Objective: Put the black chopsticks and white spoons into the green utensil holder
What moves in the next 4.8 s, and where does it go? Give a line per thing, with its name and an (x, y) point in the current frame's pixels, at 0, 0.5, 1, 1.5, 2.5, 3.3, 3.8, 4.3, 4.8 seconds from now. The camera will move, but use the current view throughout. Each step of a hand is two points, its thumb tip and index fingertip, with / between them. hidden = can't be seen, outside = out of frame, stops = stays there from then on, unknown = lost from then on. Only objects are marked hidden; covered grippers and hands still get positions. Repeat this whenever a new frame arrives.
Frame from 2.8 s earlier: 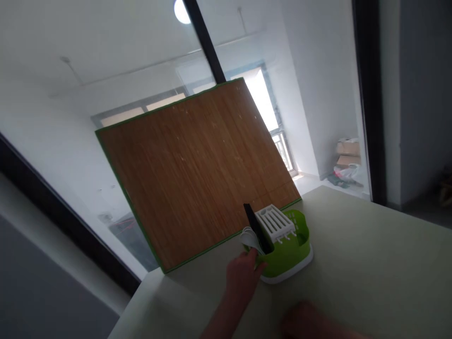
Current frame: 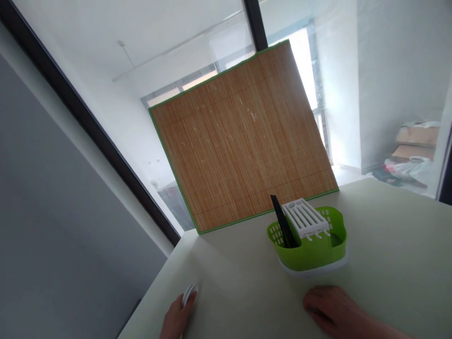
bunch of white spoons: hidden (185, 302) (182, 309) (178, 321) stops
bunch of black chopsticks: (283, 222) (283, 222) (283, 222) (282, 221) (240, 215) (232, 289) (199, 270) (179, 301) (163, 325)

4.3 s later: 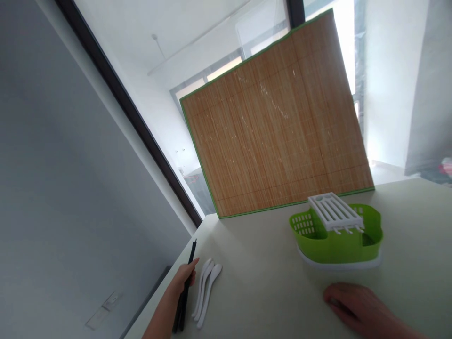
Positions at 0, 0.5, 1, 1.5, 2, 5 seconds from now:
green utensil holder: (338, 233) (338, 233) (338, 233) (338, 233) (338, 229) (207, 225)
bunch of white spoons: (205, 289) (205, 289) (205, 289) (205, 289) (205, 289) (207, 279)
bunch of black chopsticks: (206, 268) (192, 285) (195, 288) (189, 297) stops

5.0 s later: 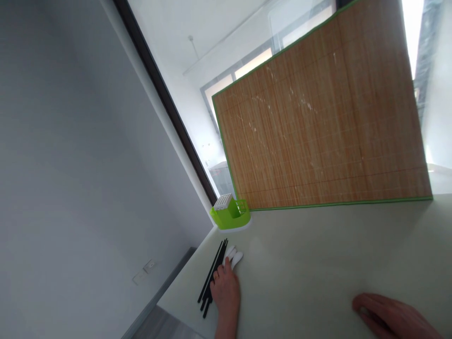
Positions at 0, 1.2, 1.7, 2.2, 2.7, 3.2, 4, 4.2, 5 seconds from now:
bunch of white spoons: (230, 261) (347, 269) (380, 296) (383, 308) (381, 305) stops
bunch of black chopsticks: (212, 276) (212, 276) (212, 276) (212, 276) (216, 267) (218, 272) (229, 261) (232, 259) (360, 298)
left hand: (228, 274)/(227, 259) (329, 288)/(330, 264) outside/(369, 297) (383, 338)/(355, 299) (220, 271)/(215, 267) (217, 269)/(216, 267) (223, 267)/(225, 268) (228, 267)/(231, 267) (353, 325)/(348, 301)

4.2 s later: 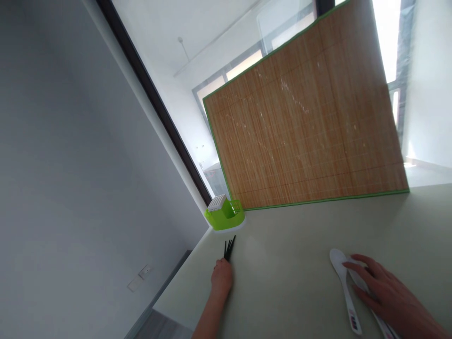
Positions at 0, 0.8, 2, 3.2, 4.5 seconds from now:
green utensil holder: (225, 215) (225, 215) (227, 215) (356, 217) (350, 218)
bunch of black chopsticks: (226, 259) (343, 287) stops
left hand: (223, 268)/(226, 268) (340, 313)/(336, 292) (223, 207)/(213, 203) (361, 210)/(334, 191) (334, 295)/(331, 294)
right hand: (357, 285)/(345, 266) (351, 291)/(342, 281) (345, 306)/(334, 301) (342, 303)/(340, 300) (353, 290)/(363, 298)

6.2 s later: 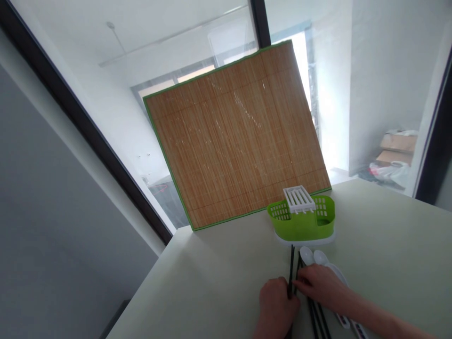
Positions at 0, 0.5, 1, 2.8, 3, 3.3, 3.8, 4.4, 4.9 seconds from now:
pair of black chopsticks: (290, 281) (286, 260) (286, 263) (281, 196) (283, 199) stops
pair of black chopsticks: hidden hidden hidden hidden hidden hidden (295, 285) (288, 276) (287, 269)
left hand: (286, 293)/(288, 293) (287, 273)/(292, 274) (286, 271)/(287, 267) (280, 199)/(278, 199) (283, 206)/(281, 206) (284, 208)/(281, 208) (278, 251)/(276, 248) (277, 290)/(280, 287) (283, 279)/(285, 280)
right hand: (297, 280)/(304, 288) (286, 266)/(293, 272) (284, 264)/(286, 270) (301, 305)/(295, 299) (300, 305)/(295, 299) (301, 304)/(295, 299) (301, 288)/(294, 288) (301, 277)/(295, 281) (294, 274)/(290, 270)

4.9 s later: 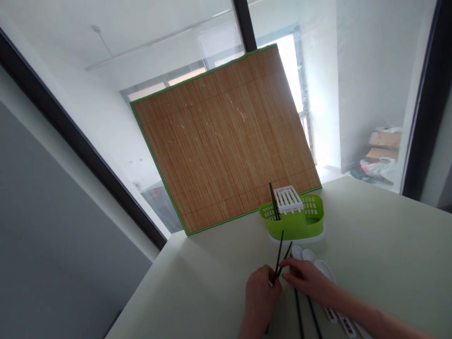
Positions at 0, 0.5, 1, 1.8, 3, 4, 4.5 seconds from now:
bunch of black chopsticks: (305, 306) (305, 306) (305, 306) (305, 306) (305, 306) (298, 286) (273, 279)
pair of black chopsticks: (278, 269) (291, 268) (280, 266) (285, 272) (270, 201) stops
left hand: (274, 280)/(276, 280) (288, 279)/(292, 279) (281, 279)/(284, 274) (286, 275)/(288, 278) (273, 204)/(271, 207) (307, 311)/(291, 286) (270, 296)/(272, 288)
right hand: (285, 274)/(281, 270) (285, 270)/(281, 267) (273, 261)/(272, 262) (280, 270)/(286, 277) (288, 288)/(289, 293) (293, 259)/(288, 259) (292, 264)/(287, 263)

